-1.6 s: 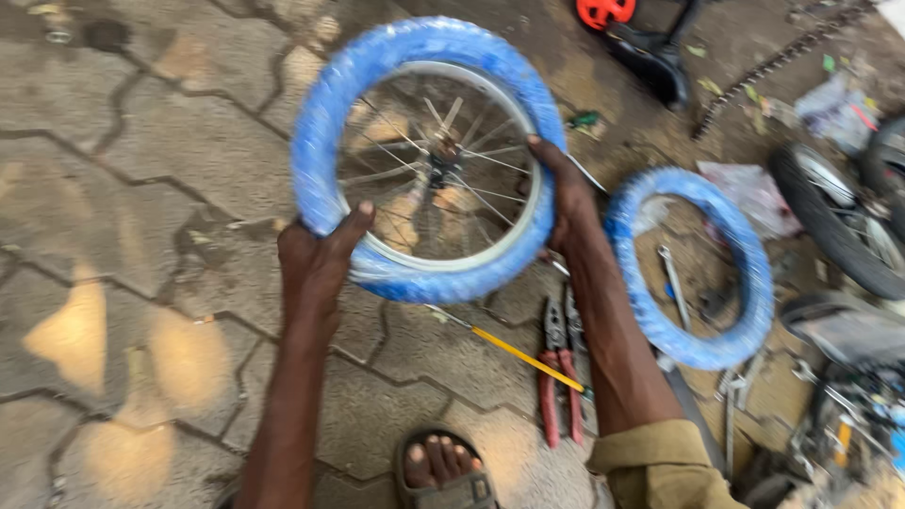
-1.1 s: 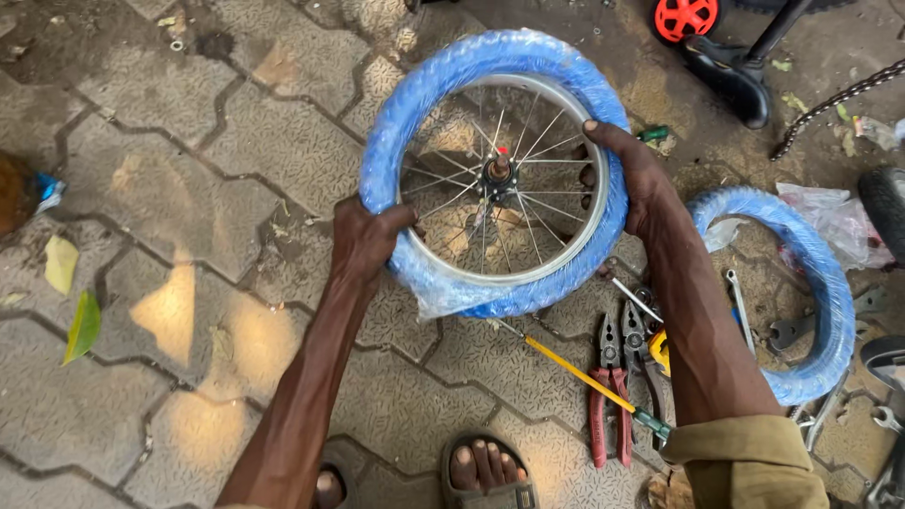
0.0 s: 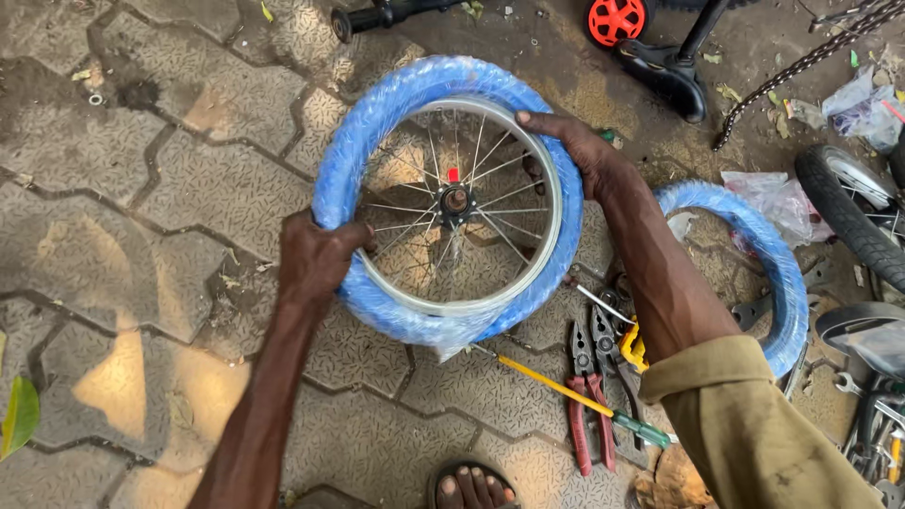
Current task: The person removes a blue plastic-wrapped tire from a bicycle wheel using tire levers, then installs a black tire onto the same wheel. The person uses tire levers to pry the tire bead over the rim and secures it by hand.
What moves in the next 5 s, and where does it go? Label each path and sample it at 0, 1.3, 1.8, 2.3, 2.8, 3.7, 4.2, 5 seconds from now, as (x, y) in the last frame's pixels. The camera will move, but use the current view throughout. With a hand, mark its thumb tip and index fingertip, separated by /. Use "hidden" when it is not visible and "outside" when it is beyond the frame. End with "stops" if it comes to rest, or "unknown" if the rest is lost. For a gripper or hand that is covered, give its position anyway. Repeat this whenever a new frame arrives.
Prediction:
spoked wheel with blue wrapped tire: (450, 202) (443, 189) (428, 192) (435, 190) (426, 193) hidden hidden (439, 179)
metal tire lever with brown handle: (591, 296) (591, 296) (591, 296) (609, 296) (677, 187) (488, 260) (457, 248) (458, 240)
left hand: (363, 237)/(360, 235) (395, 258)/(384, 251) (400, 118)/(371, 94) (369, 131)/(330, 111) (364, 127)/(329, 134) unknown
right hand: (525, 117)/(520, 137) (537, 161)/(548, 130) (517, 132)/(516, 79) (567, 236)/(563, 213) (705, 228)/(725, 211) (506, 272)/(496, 264) (482, 240)/(470, 244) (487, 230)/(480, 232)

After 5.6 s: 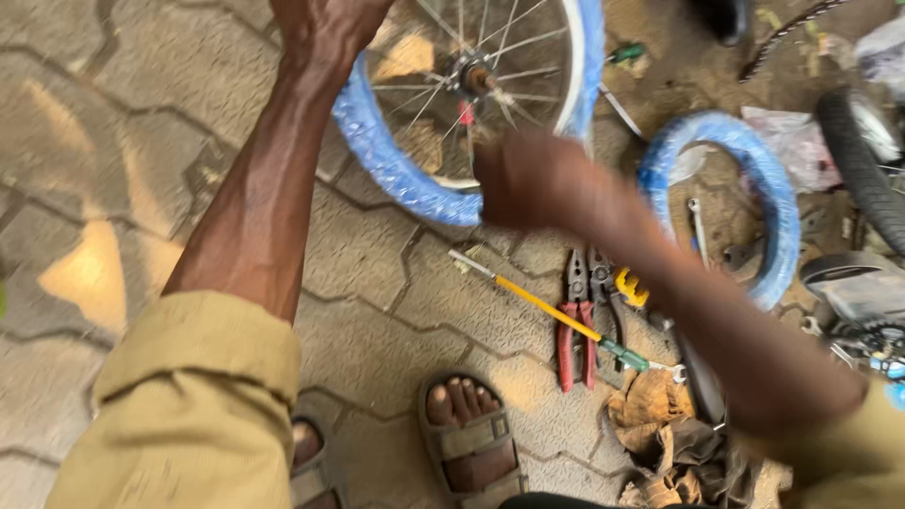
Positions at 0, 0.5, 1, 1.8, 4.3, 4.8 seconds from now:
spoked wheel with blue wrapped tire: (468, 73) (470, 63) (450, 26) (465, 64) hidden (468, 64)
metal tire lever with brown handle: (489, 202) (480, 245) (518, 225) (560, 250) (489, 186) (496, 240)
left hand: outside outside outside (358, 23)/(315, 18) unknown
right hand: (498, 189)/(514, 198) (490, 292)/(498, 253) (523, 263)/(530, 238) (544, 264)/(552, 243) (511, 186)/(528, 220) (498, 269)/(506, 262)

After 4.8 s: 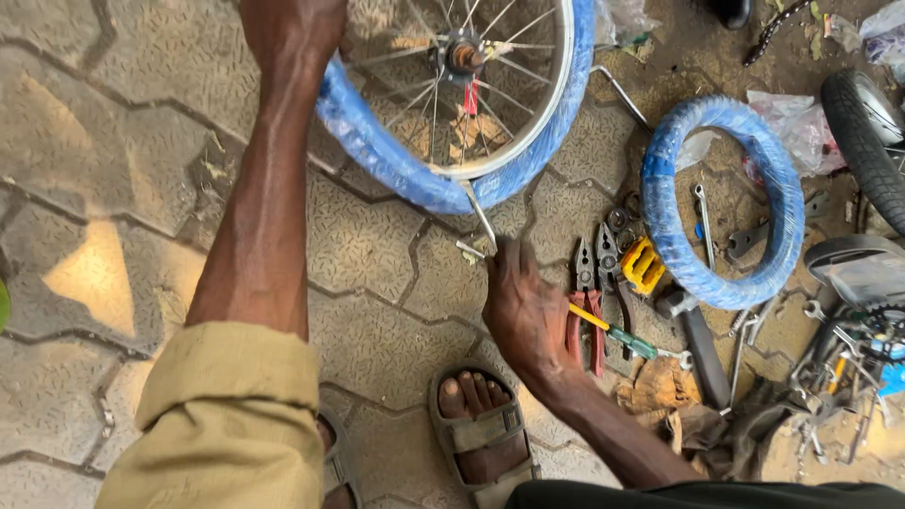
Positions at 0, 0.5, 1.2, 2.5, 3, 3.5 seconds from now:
spoked wheel with blue wrapped tire: (452, 57) (452, 54) (436, 19) (424, 61) (420, 58) (415, 55)
metal tire lever with brown handle: (489, 233) (489, 240) (587, 43) (466, 142) (484, 203) (475, 233)
left hand: outside outside outside/(315, 35) outside unknown
right hand: (493, 261)/(501, 254) (493, 275)/(502, 251) (616, 74)/(596, 60) (478, 130)/(503, 135) (505, 245)/(512, 225) (484, 270)/(489, 246)

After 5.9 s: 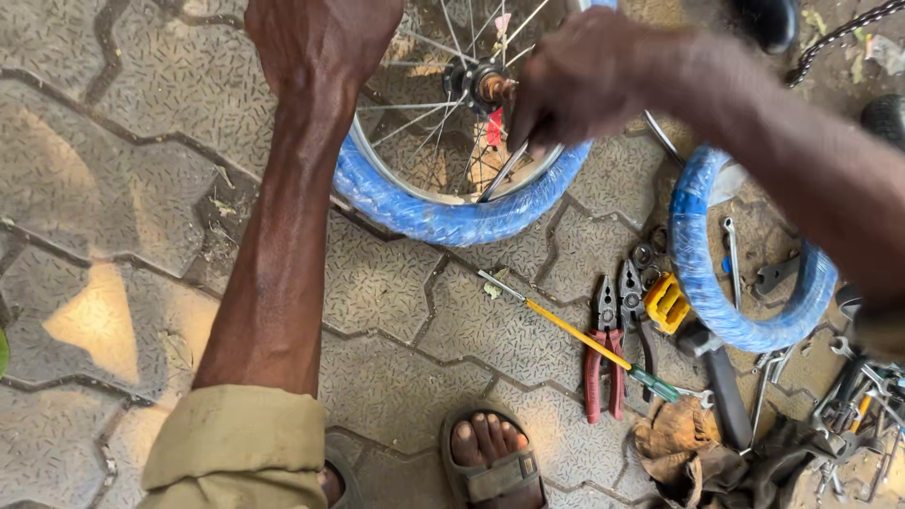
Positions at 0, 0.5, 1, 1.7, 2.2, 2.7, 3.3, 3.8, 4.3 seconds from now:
spoked wheel with blue wrapped tire: (474, 85) (468, 83) (462, 82) (478, 70) (480, 69) (481, 68) (497, 55) (510, 46) (514, 27)
metal tire lever with brown handle: (511, 163) (509, 237) (501, 261) (592, 185) (537, 161) (524, 169) (487, 222) (497, 241) (605, 294)
right hand: (533, 145)/(528, 150) (537, 282)/(535, 244) (512, 330)/(521, 275) (616, 186)/(584, 166) (566, 168)/(544, 160) (558, 164)/(541, 160) (510, 260)/(509, 234) (498, 289)/(510, 253) (648, 218)/(656, 182)

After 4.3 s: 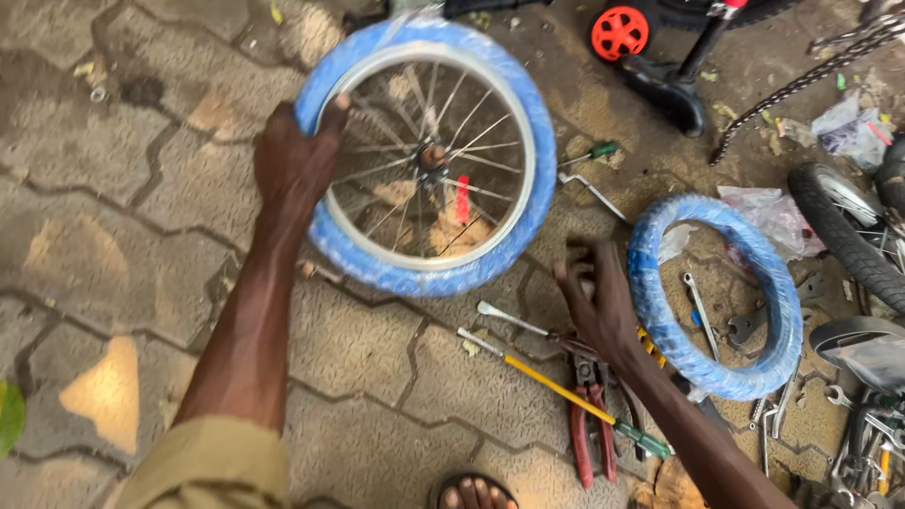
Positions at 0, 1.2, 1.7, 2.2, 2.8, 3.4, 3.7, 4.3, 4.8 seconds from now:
spoked wheel with blue wrapped tire: (427, 157) (451, 143) (422, 140) (432, 170) (331, 179) (324, 161) (319, 152) (494, 132) (467, 139)
left hand: (339, 105)/(319, 126) outside (449, 71)/(381, 39) outside/(360, 46) (418, 62)/(424, 4) (363, 68)/outside (379, 69)/outside (492, 54)/outside (446, 106)/outside
right hand: (557, 274)/(565, 247) (599, 217)/(589, 146) (527, 132)/(565, 35) (520, 191)/(546, 120) (465, 152)/(538, 3) (416, 84)/outside (455, 120)/(465, 96) (485, 82)/outside (524, 74)/outside

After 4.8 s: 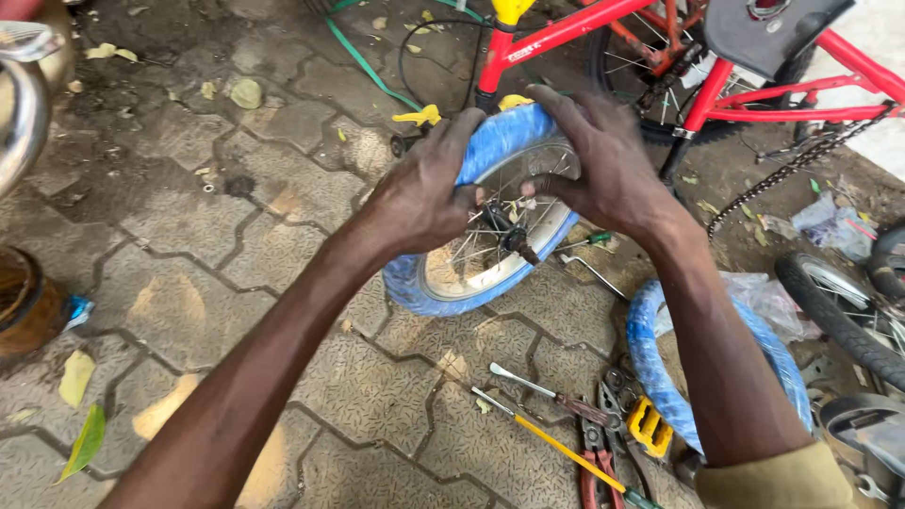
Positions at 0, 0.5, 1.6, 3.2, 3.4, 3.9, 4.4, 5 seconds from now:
spoked wheel with blue wrapped tire: (488, 212) (506, 207) (469, 196) (240, 139) (227, 148) (268, 151) (226, 150) (226, 150)
spoked wheel with black tire: (848, 311) (848, 311) (848, 311) (848, 311) (776, 261) (801, 237) (537, 241) (445, 247)
left hand: (472, 189)/(472, 111) (473, 171)/(466, 120) (494, 175)/(464, 117) (185, 160)/(157, 145) (180, 184)/(153, 162) (243, 195)/(226, 156) (393, 267)/(410, 276) (379, 253)/(369, 257)
right hand: (527, 165)/(538, 82) (546, 169)/(561, 102) (522, 165)/(556, 89) (812, 278)/(782, 271) (816, 271)/(789, 265) (851, 265)/(834, 256) (670, 252)/(664, 244) (526, 298)/(548, 289)

